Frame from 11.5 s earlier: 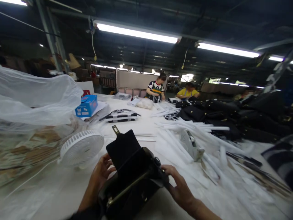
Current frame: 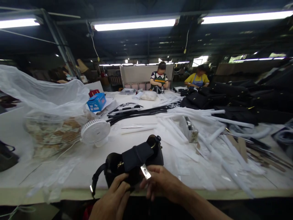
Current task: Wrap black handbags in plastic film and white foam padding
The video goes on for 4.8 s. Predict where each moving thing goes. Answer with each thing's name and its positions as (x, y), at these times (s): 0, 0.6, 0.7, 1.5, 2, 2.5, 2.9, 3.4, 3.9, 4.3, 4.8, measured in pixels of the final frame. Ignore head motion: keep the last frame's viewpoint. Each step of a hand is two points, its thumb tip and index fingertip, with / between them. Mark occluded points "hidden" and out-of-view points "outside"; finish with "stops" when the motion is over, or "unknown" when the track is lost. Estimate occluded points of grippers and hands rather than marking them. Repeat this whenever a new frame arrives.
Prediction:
black handbag with gold clasp: (134, 165) (135, 160) (134, 159) (138, 167) (138, 171) (139, 172) (137, 171) (137, 172) (141, 169) (138, 165) (138, 165)
long black strap: hidden hidden hidden (150, 147) (153, 150) (154, 151) (152, 151) (150, 150) (148, 154) (133, 179) (134, 186)
left hand: (127, 189)/(133, 186) (127, 180)/(130, 179) (126, 180)/(130, 179) (151, 145)/(150, 146) (149, 147)/(151, 147) (149, 146)/(151, 144) (148, 146)/(149, 144) (149, 147)/(150, 146) (155, 157)/(150, 146) (134, 153)/(138, 152) (108, 176)/(125, 173)
right hand: (143, 175)/(140, 177) (137, 130)/(136, 125) (145, 126)/(143, 123) (155, 148)/(152, 144) (153, 153)/(153, 147) (153, 153)/(151, 148) (152, 152)/(151, 148) (153, 155)/(151, 149) (157, 152)/(152, 149) (157, 152)/(153, 150) (155, 154)/(153, 150)

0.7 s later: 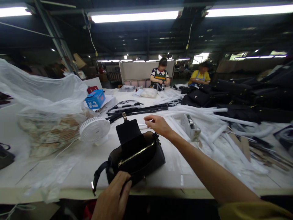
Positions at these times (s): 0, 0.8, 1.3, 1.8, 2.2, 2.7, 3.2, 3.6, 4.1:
black handbag with gold clasp: (136, 159) (140, 167) (140, 171) (142, 173) (139, 172) (140, 172) (143, 170) (141, 165) (141, 165)
long black strap: hidden (152, 147) (156, 150) (157, 150) (154, 150) (152, 150) (151, 154) (135, 180) (136, 187)
left hand: (129, 182)/(132, 180) (154, 145)/(153, 146) (152, 147)/(154, 147) (152, 146)/(153, 143) (151, 145)/(152, 144) (151, 147)/(153, 145) (159, 158)/(153, 146) (137, 154)/(141, 152) (110, 180)/(127, 174)
right hand: (147, 125)/(145, 122) (158, 148)/(155, 143) (156, 153)/(156, 146) (156, 153)/(154, 148) (155, 152)/(154, 148) (155, 154)/(154, 148) (160, 151)/(155, 148) (161, 152)/(155, 150) (158, 154)/(155, 150)

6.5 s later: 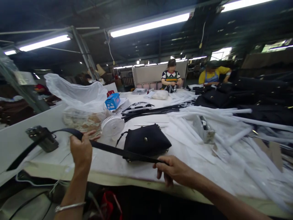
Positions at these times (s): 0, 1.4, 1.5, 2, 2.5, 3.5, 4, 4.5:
black handbag with gold clasp: (146, 143) (146, 149) (146, 151) (153, 161) (151, 166) (149, 164) (151, 165) (152, 165)
long black strap: (94, 144) (98, 171) (100, 171) (167, 152) (162, 157) (160, 153) (159, 152) (160, 150)
left hand: (90, 132)/(85, 133) (130, 157)/(131, 168) (141, 153)/(140, 163) (166, 150)/(162, 157) (156, 156)/(154, 162) (156, 151)/(154, 157) (156, 150)/(154, 153) (158, 153)/(159, 147)
right hand: (154, 166)/(154, 170) (162, 144)/(161, 126) (165, 152)/(164, 133) (172, 156)/(168, 147) (162, 162)/(162, 153) (159, 156)/(158, 149) (162, 152)/(159, 148) (165, 152)/(162, 150)

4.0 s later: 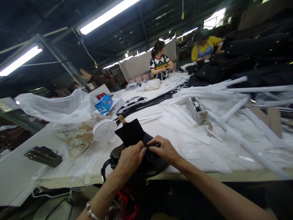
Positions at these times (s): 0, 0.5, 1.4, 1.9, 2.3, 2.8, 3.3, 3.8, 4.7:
long black strap: (147, 149) (147, 146) (152, 151) (151, 153) (153, 151) (150, 154) (149, 155) (151, 161) (152, 160)
left hand: (144, 148)/(142, 151) (146, 150)/(147, 144) (151, 155)/(149, 152) (150, 157)/(148, 154) (150, 157)/(148, 154) (146, 152)/(146, 152) (148, 156)/(145, 154) (150, 163)/(147, 166) (152, 160)/(150, 163)
right hand: (151, 148)/(147, 145) (153, 148)/(150, 146) (165, 145)/(163, 142) (158, 148)/(160, 148) (167, 144)/(168, 145) (155, 152)/(153, 153) (153, 155)/(152, 155) (154, 159)/(154, 160) (155, 157)/(154, 158)

